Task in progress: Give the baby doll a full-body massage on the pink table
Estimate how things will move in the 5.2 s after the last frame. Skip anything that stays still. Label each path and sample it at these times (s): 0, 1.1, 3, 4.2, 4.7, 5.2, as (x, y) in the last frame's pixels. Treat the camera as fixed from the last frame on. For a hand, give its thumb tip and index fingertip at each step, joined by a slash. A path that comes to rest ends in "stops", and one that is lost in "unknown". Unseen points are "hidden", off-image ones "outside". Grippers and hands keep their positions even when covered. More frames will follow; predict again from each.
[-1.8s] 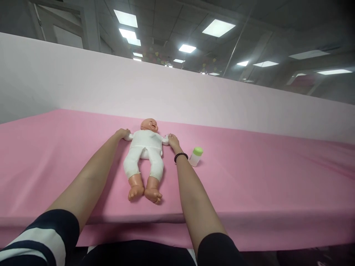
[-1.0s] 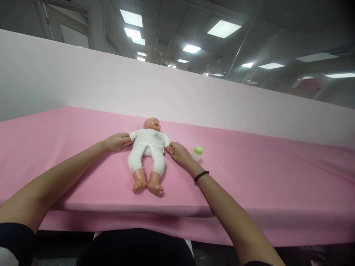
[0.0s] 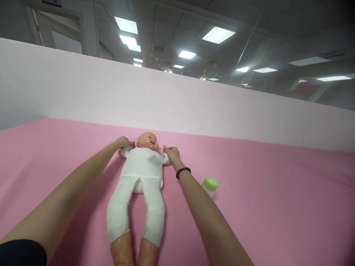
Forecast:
baby doll in white onesie: (141, 176) (141, 175) (142, 176) (141, 173) (140, 187) (141, 182)
left hand: (134, 146)/(130, 142) (127, 140)/(124, 137) (135, 143)/(130, 145) (96, 160)/(82, 156) (136, 260)/(116, 256) (90, 237)/(89, 233)
right hand: (164, 146)/(164, 152) (168, 146)/(168, 144) (164, 144)/(162, 149) (180, 160)/(184, 158) unknown

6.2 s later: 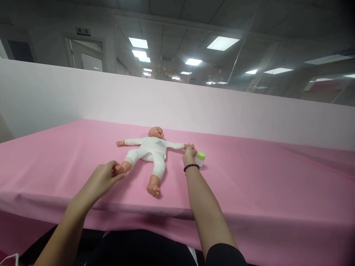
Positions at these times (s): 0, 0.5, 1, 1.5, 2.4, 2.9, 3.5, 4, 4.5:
left hand: (126, 172)/(120, 173) (145, 145)/(144, 142) (151, 145)/(149, 141) (130, 179)/(131, 170) (150, 144)/(151, 141) (128, 170)/(130, 164) (149, 146)/(154, 146) (141, 151)/(142, 148) (132, 168)/(134, 163)
right hand: (188, 139)/(189, 138) (168, 137)/(167, 131) (166, 138)/(165, 133) unknown

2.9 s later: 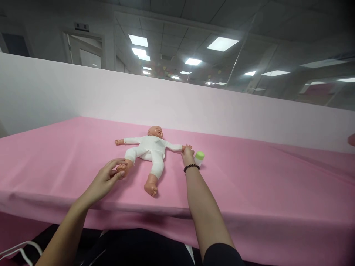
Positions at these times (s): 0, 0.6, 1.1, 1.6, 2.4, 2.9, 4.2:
left hand: (127, 169)/(128, 163) (148, 145)/(153, 145) (141, 150)/(141, 147) (131, 167)/(133, 162) (137, 153)/(139, 149) (126, 171)/(128, 164) (128, 170)/(133, 163)
right hand: (186, 144)/(187, 143) (161, 142)/(158, 137) (184, 138)/(185, 135) (188, 143)/(189, 139) (176, 135)/(177, 131) (186, 139)/(187, 136) (189, 144)/(188, 141)

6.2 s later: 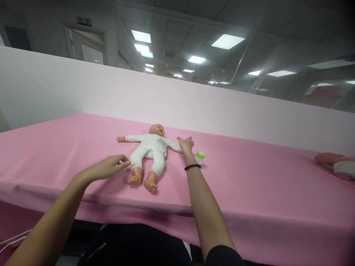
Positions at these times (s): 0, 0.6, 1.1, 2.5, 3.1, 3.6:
left hand: (130, 161)/(129, 163) (121, 138)/(118, 140) (133, 131)/(130, 129) (131, 131)/(130, 130) (142, 135)/(143, 132) (129, 130)/(130, 131)
right hand: (176, 139)/(187, 137) (150, 189)/(154, 185) (170, 166)/(170, 158) (167, 183)/(159, 172) (156, 160)/(153, 152) (167, 190)/(161, 176)

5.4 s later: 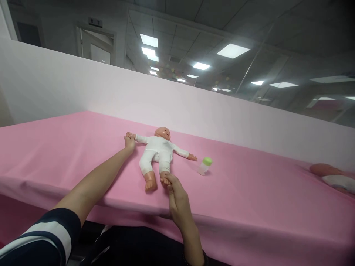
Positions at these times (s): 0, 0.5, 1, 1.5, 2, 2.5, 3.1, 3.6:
left hand: (132, 133)/(132, 134) (150, 147)/(155, 143) (133, 135)/(132, 136) (150, 140)/(151, 138) (144, 137)/(145, 135) (143, 135)/(141, 133) (150, 142)/(152, 139) (134, 135)/(133, 136)
right hand: (171, 186)/(164, 175) (159, 167)/(151, 155) (175, 191)/(165, 174) (169, 164)/(160, 154) (173, 176)/(162, 165) (180, 178)/(171, 168) (174, 168)/(166, 161) (181, 185)/(173, 175)

